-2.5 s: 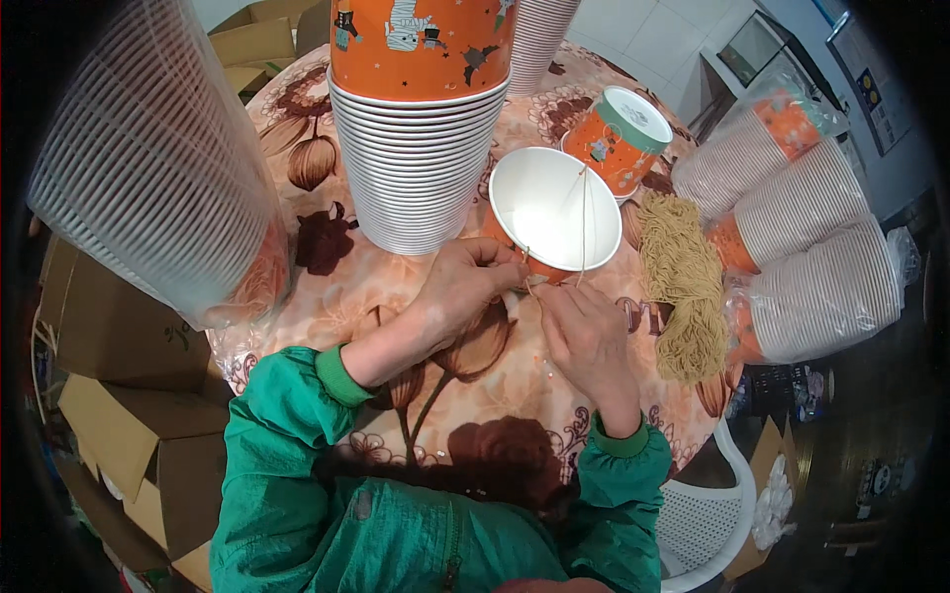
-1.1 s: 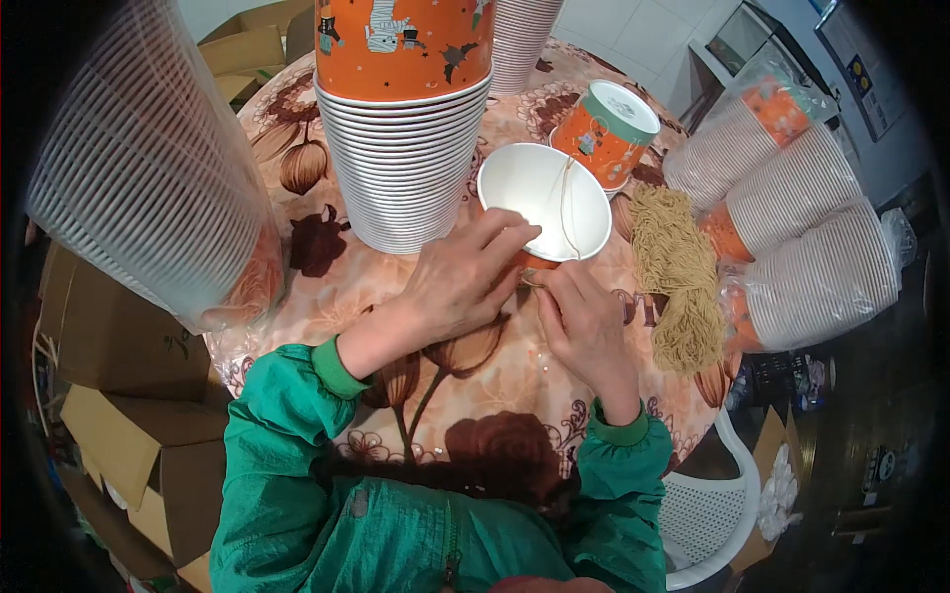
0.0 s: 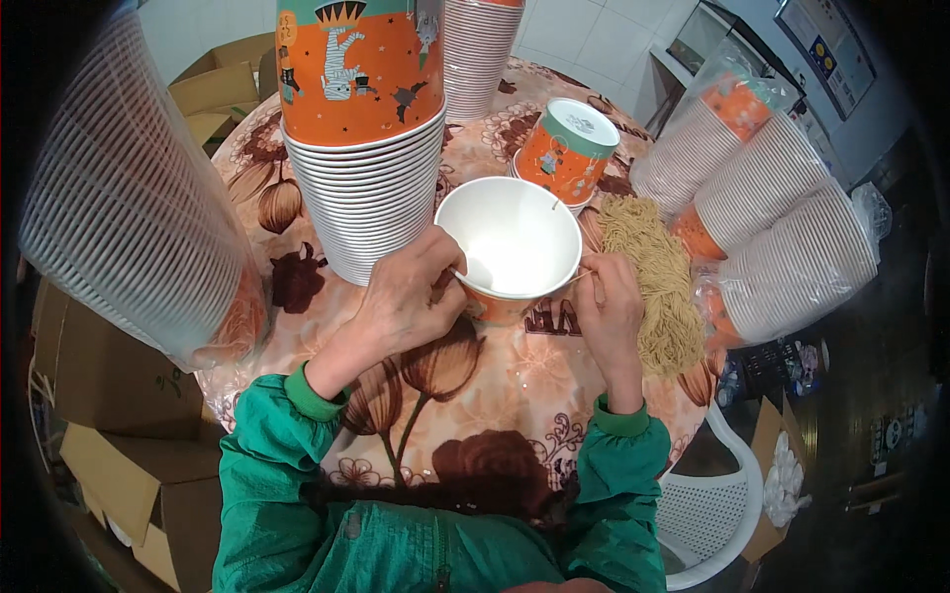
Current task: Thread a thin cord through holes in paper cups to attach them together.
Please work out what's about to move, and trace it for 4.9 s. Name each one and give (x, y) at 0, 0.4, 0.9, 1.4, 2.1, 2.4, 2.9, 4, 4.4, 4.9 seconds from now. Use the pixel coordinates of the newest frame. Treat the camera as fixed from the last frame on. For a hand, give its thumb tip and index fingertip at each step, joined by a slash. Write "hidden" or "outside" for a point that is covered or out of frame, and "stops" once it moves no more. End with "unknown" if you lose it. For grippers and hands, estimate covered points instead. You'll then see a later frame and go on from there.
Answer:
left hand: (454, 286)/(458, 268) (449, 274)/(453, 258) (456, 270)/(459, 257) (456, 272)/(464, 261) (474, 281)/(474, 263) (471, 286)/(475, 270) (464, 302)/(478, 279) (472, 291)/(482, 268) (476, 287)/(481, 273) (477, 301)/(481, 283)
right hand: (591, 275)/(589, 265) (586, 277)/(586, 249) (591, 269)/(597, 251) (585, 267)/(574, 274) (569, 277)/(569, 277) (578, 270)/(572, 266) (584, 270)/(582, 259) (552, 292)/(565, 290) (556, 290)/(562, 282) (587, 267)/(585, 258)

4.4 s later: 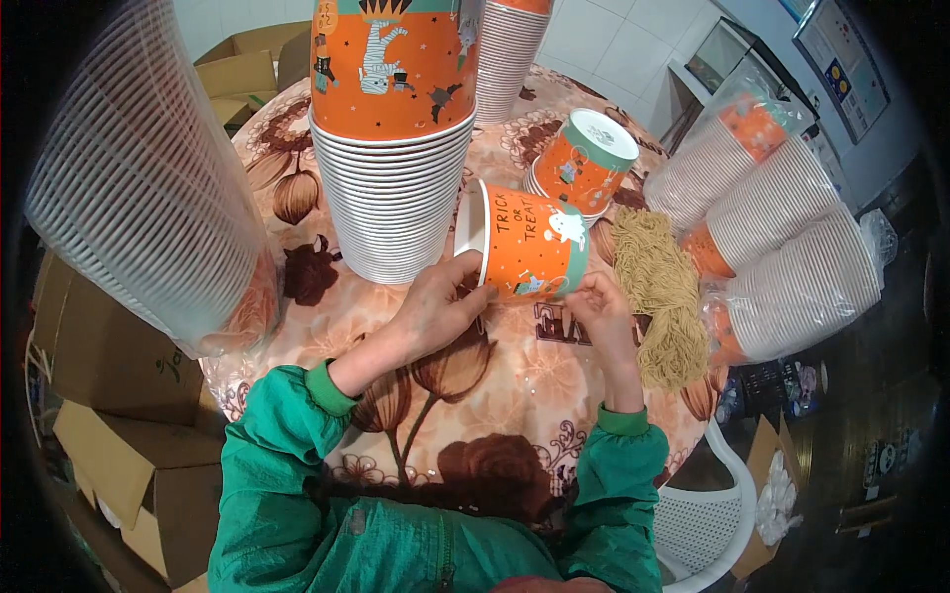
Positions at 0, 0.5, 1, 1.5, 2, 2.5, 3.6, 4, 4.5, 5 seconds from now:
orange paper cup with cord handle: (522, 240) (534, 253) (532, 241) (529, 250) (536, 249) (537, 238) (532, 243) (529, 242) (528, 254) (529, 263)
left hand: (490, 290)/(495, 276) (489, 304)/(494, 286) (490, 295)/(494, 275) (490, 298)/(500, 274) (490, 306)/(500, 288) (494, 298)/(498, 280) (482, 306)/(505, 287) (478, 298)/(501, 278) (528, 270)/(552, 245) (542, 271)/(565, 248)
right hand: (567, 298)/(573, 289) (599, 277)/(598, 267) (582, 285)/(592, 276) (592, 278)/(592, 267) (598, 277)/(601, 265) (587, 284)/(598, 276) (612, 269)/(603, 261) (604, 273)/(597, 263) (584, 276)/(565, 276) (581, 280)/(590, 258)

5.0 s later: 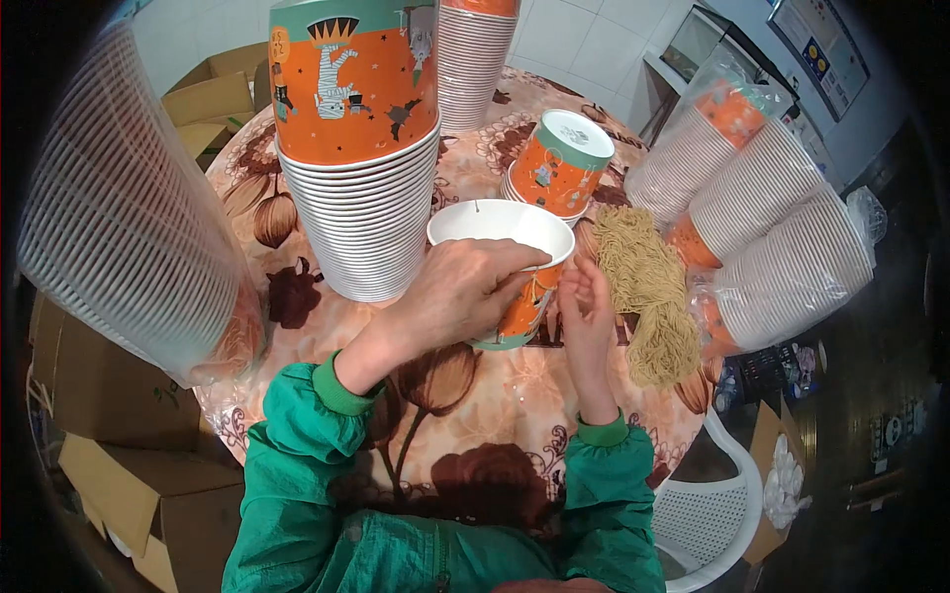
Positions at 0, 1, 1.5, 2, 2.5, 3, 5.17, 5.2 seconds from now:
orange paper cup with cord handle: (506, 271) (527, 275) (514, 277) (514, 284) (522, 275) (529, 245) (513, 279) (513, 282)
left hand: (520, 279)/(542, 254) (507, 281)/(512, 269) (523, 287)/(524, 275) (512, 294)/(519, 284) (516, 299)/(527, 285) (467, 214)/(476, 194) (490, 255)/(520, 241) (491, 257)/(521, 242)
right hand: (563, 284)/(572, 260) (598, 281)/(596, 260) (559, 292)/(574, 249) (569, 293)/(566, 265) (556, 302)/(554, 285) (599, 284)/(597, 279) (565, 288)/(565, 278) (565, 288)/(565, 280)

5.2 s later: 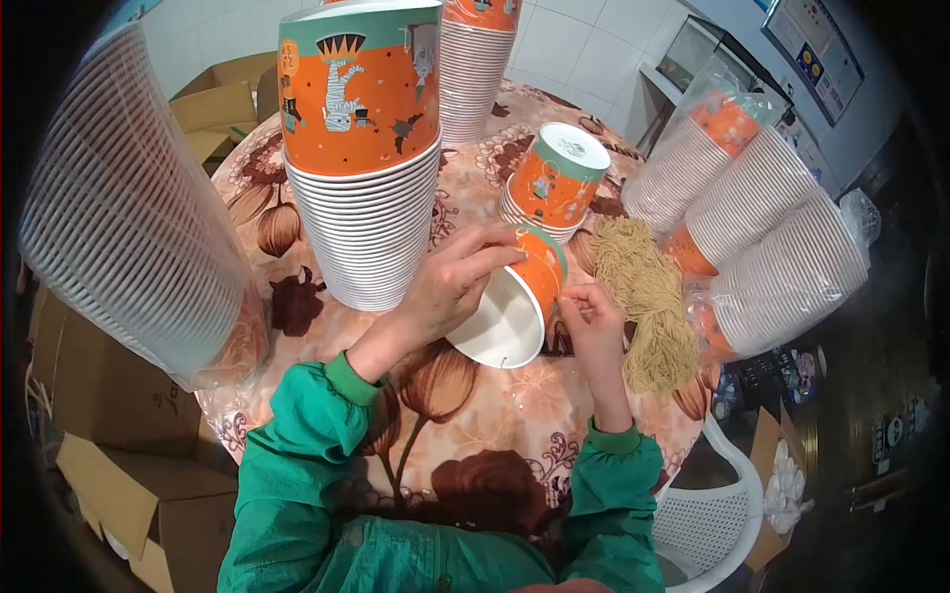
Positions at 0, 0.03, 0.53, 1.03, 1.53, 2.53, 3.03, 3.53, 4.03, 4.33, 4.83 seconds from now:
orange paper cup with cord handle: (512, 292) (512, 295) (509, 294) (508, 295) (541, 264) (541, 250) (547, 247) (547, 230) (535, 215) (560, 226) (593, 217)
left hand: (490, 268)/(519, 254) (491, 270)/(520, 256) (490, 270)/(499, 225) (510, 282)/(480, 301) (511, 278)/(515, 274) (489, 266)/(496, 258) (480, 244)/(499, 252) (484, 242)/(499, 236) (474, 249)/(497, 234) (498, 266)/(517, 250) (485, 258)/(504, 291)
right hand: (563, 301)/(563, 291) (563, 300)/(563, 293) (556, 307)/(563, 306) (565, 304)/(566, 305) (537, 326)/(534, 324) (590, 299)/(613, 268) (605, 300)/(607, 283) (623, 289)/(628, 270) (572, 289)/(555, 288) (579, 293)/(567, 285) (609, 290)/(602, 275)

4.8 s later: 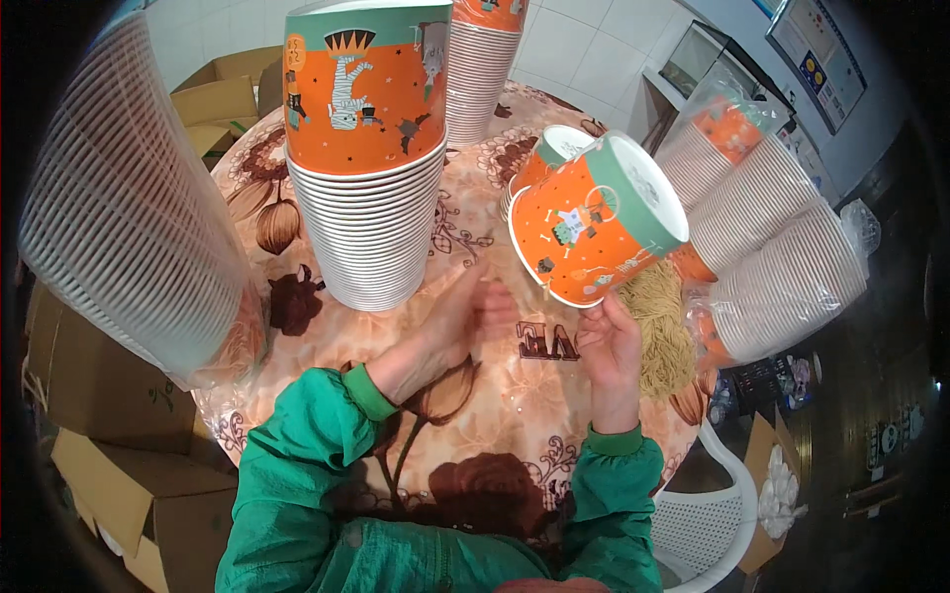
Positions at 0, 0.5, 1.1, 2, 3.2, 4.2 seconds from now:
orange paper cup with cord handle: (597, 219) (562, 243) (583, 278) (602, 259) (575, 274) (592, 123)
left hand: (488, 258)/(506, 291) (494, 257)/(518, 263) (497, 245)/(514, 241) (556, 336)/(556, 328) (544, 301)/(517, 286) (564, 114)/(545, 121)
right hand: (611, 293)/(604, 277) (587, 302)/(582, 293) (628, 295)/(613, 277) (601, 300)/(595, 279) (619, 290)/(617, 270) (603, 186)/(620, 157)

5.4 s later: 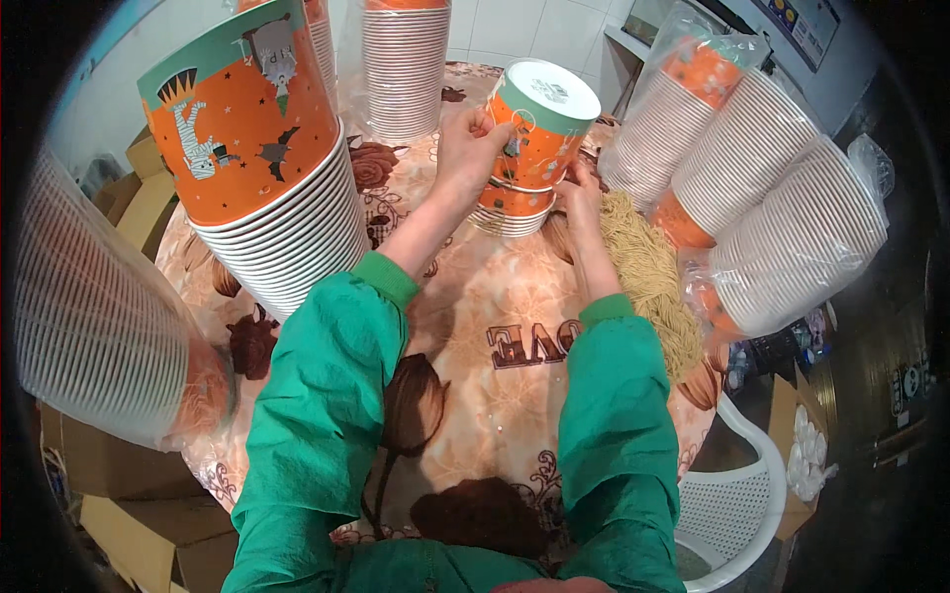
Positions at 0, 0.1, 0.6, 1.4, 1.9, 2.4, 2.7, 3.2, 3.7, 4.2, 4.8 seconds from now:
orange paper cup with cord handle: (539, 125) (522, 119) (514, 135) (512, 145) (517, 147) (515, 149) (518, 148) (522, 151) (515, 146) (500, 153) (506, 157)
left hand: (508, 124)/(491, 136) (503, 124)/(485, 138) (491, 137)/(479, 150) (482, 145)/(471, 156) (481, 149)/(470, 161) (465, 166)/(458, 172) (464, 172)/(458, 170) (469, 169)/(468, 165) (461, 166)/(460, 167) (449, 180)/(445, 177) (453, 187)/(443, 180)
right hand: (555, 181)/(563, 148) (551, 178)/(553, 145) (550, 176)/(560, 152) (545, 188)/(557, 165) (540, 191)/(555, 170) (535, 195)/(562, 173) (534, 199)/(555, 180) (554, 187)/(556, 174) (557, 188)/(552, 176) (537, 195)/(545, 180) (540, 201)/(548, 181)

